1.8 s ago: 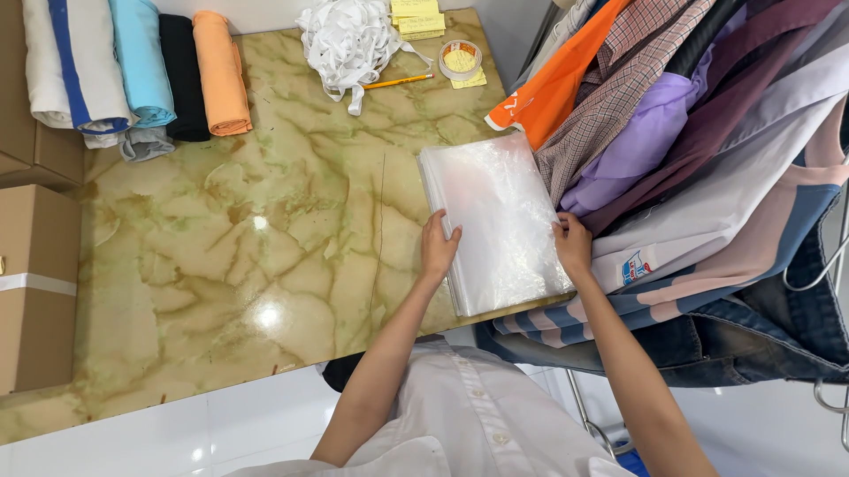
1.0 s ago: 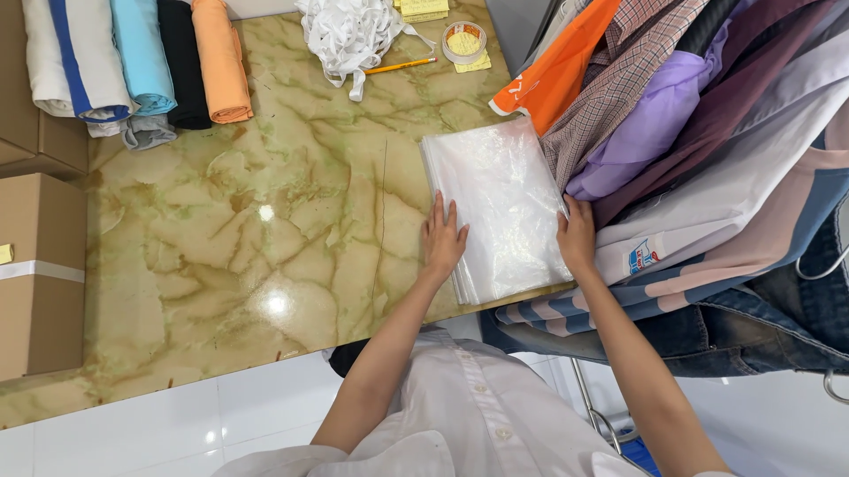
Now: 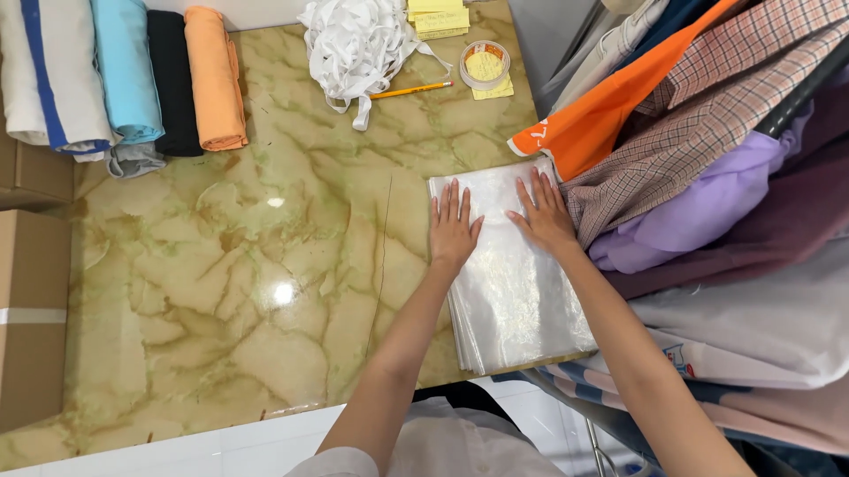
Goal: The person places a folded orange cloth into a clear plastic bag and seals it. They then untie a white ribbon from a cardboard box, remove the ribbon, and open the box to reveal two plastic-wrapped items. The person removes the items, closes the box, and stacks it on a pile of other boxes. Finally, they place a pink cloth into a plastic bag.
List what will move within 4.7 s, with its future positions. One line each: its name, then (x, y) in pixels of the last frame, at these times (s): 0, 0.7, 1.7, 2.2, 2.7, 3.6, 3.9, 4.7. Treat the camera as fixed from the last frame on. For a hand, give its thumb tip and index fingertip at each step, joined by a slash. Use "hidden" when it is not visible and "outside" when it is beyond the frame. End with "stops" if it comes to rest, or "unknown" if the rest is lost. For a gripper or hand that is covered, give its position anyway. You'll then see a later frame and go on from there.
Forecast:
brown cardboard box: (26, 318) (26, 318) (26, 318) (26, 318) (26, 318) (26, 318) outside (17, 306)
left hand: (483, 217)/(467, 190) (497, 220)/(489, 192) (516, 293)/(496, 260) (499, 318)/(481, 286) (440, 280)/(449, 272) (117, 288)/(140, 279) (39, 298)/(45, 292) (104, 289)/(98, 288)
right hand: (509, 212)/(517, 180) (515, 229)/(522, 197) (528, 283)/(538, 252) (506, 313)/(515, 284) (575, 287)/(565, 274) (332, 258)/(326, 251) (263, 248)/(260, 241) (215, 253)/(223, 246)

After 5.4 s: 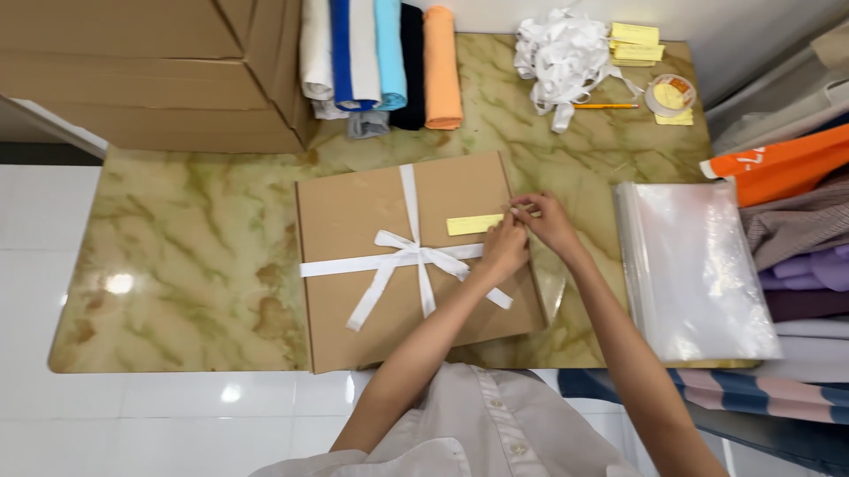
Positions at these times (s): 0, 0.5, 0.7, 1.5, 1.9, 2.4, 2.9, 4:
brown cardboard box: (415, 258) (463, 264) (465, 265) (454, 268) (454, 268) (454, 268) (454, 268) (461, 258)
yellow paper note: (475, 224) (529, 228) (523, 226) (577, 156) (636, 84) (606, 16) (629, 28) (629, 28)
left hand: (523, 249)/(517, 224) (582, 248)/(574, 240) (579, 237)/(575, 235) (515, 151)/(515, 156) (495, 125)/(491, 128) (497, 127)/(489, 133) (497, 127)/(492, 139) (413, 210)/(417, 201)
right hand: (514, 213)/(511, 201) (565, 227)/(563, 218) (569, 228)/(566, 214) (581, 179)/(589, 178) (639, 115)/(647, 109) (634, 23)/(635, 15) (643, 32)/(645, 22) (550, 207)/(554, 200)

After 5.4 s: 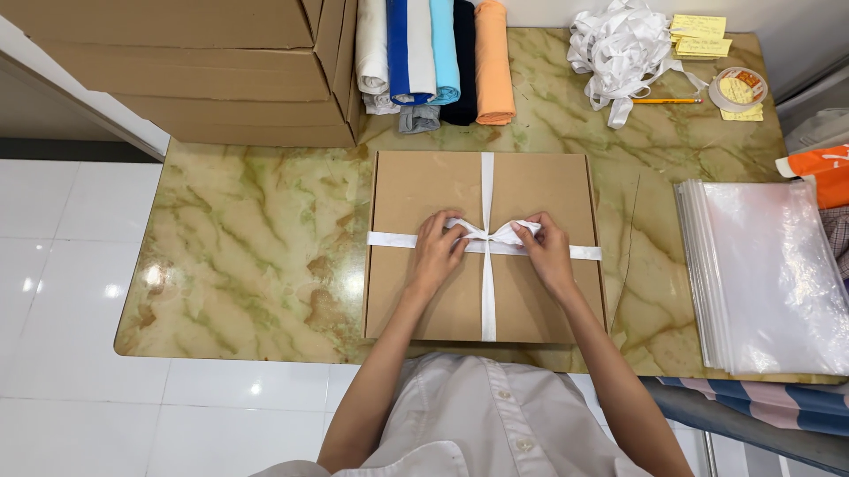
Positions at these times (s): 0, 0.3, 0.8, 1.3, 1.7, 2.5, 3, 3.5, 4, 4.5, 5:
left hand: (467, 241)/(464, 239) (462, 237)/(459, 237) (449, 225)/(446, 228) (438, 217)/(437, 223) (397, 210)/(401, 212) (402, 208)/(375, 202) (497, 257)/(475, 219) (457, 243)/(457, 225) (432, 215)/(428, 211) (414, 221)/(405, 229) (406, 222)/(394, 236)
right hand: (515, 226)/(523, 228) (521, 231)/(531, 218) (580, 208)/(588, 207) (617, 208)/(623, 214) (632, 213)/(638, 219) (622, 210)/(631, 210) (489, 224)/(491, 218) (602, 201)/(597, 199) (612, 222)/(615, 218) (582, 243)/(592, 241) (583, 242)/(592, 248)

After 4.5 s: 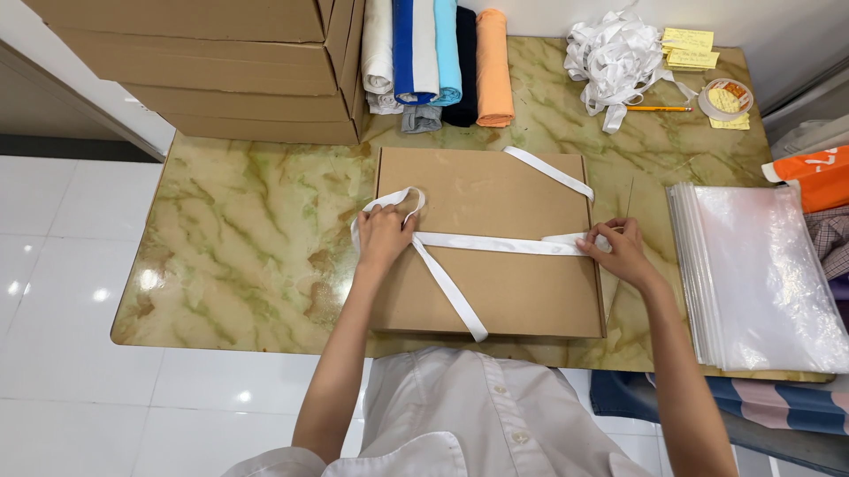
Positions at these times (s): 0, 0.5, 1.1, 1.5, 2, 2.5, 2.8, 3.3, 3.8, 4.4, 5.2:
white ribbon: (471, 242) (475, 239) (486, 220) (472, 288) (457, 354) (451, 367) (458, 362) (466, 357) (444, 348) (411, 330) (426, 371)
left hand: (414, 218)/(404, 226) (406, 218)/(394, 233) (394, 198)/(387, 223) (367, 266)/(358, 292) (363, 339)/(358, 357) (398, 328)/(413, 334) (410, 322)/(418, 333) (424, 329)/(438, 332) (453, 337)/(453, 334) (434, 330)/(422, 327) (432, 372)/(428, 383)
right hand: (577, 243)/(588, 241) (579, 242)/(588, 249) (618, 209)/(622, 232) (605, 273)/(615, 299) (575, 339)/(569, 351) (504, 359)/(498, 366) (514, 340)/(511, 346) (488, 356)/(487, 362) (446, 329)/(444, 323) (426, 363)/(424, 359) (425, 304)/(432, 302)

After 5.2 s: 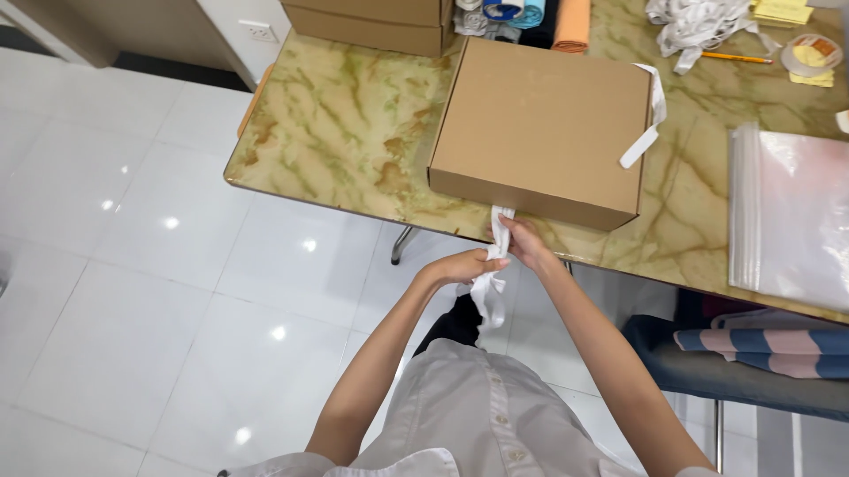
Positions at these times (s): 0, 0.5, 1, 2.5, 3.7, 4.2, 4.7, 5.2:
white ribbon: (492, 272) (478, 250) (487, 247) (472, 267) (448, 278) (472, 250) (467, 274) (462, 263)
left hand: (502, 263)/(494, 278) (478, 222)/(473, 228) (489, 215)/(481, 220) (491, 253)/(489, 254) (487, 266)/(474, 270) (487, 207)/(488, 219) (501, 248)/(484, 250) (487, 207)/(485, 239)
right hand: (497, 211)/(501, 218) (492, 244)/(489, 244) (503, 223)/(502, 230) (505, 212)/(501, 215) (507, 214)/(512, 221) (482, 249)/(482, 248) (505, 217)/(498, 227) (468, 264)/(465, 255)

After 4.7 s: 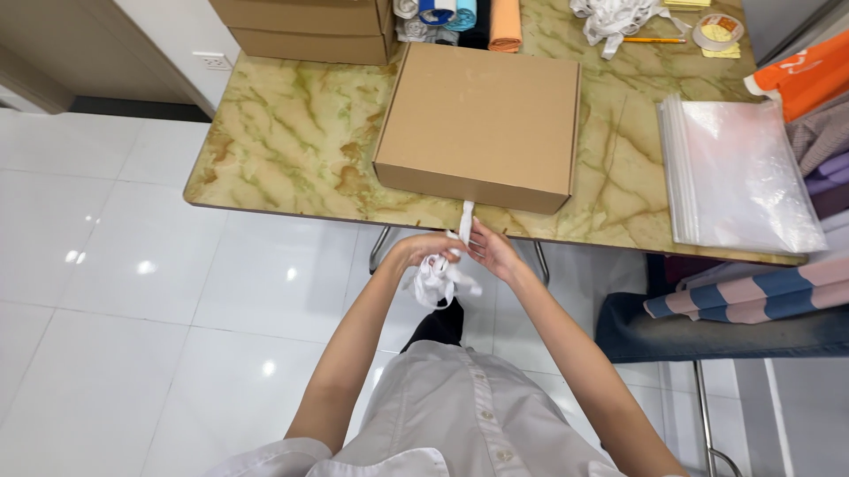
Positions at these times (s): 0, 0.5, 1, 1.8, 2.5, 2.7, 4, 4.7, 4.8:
white ribbon: (440, 276) (434, 265) (478, 226) (548, 156) (547, 99) (559, 84) outside outside (604, 16)
left hand: (470, 247)/(454, 250) (453, 207)/(454, 240) (479, 178)/(472, 195) (556, 122)/(548, 160) (561, 86)/(556, 100) (579, 61)/(572, 77) outside (584, 63)/(608, 31) (582, 66)/(598, 55)
right hand: (472, 216)/(467, 226) (439, 265)/(436, 257) (521, 220)/(485, 240) (587, 112)/(566, 123) (596, 57)/(597, 69) (608, 37)/(579, 64) outside outside outside

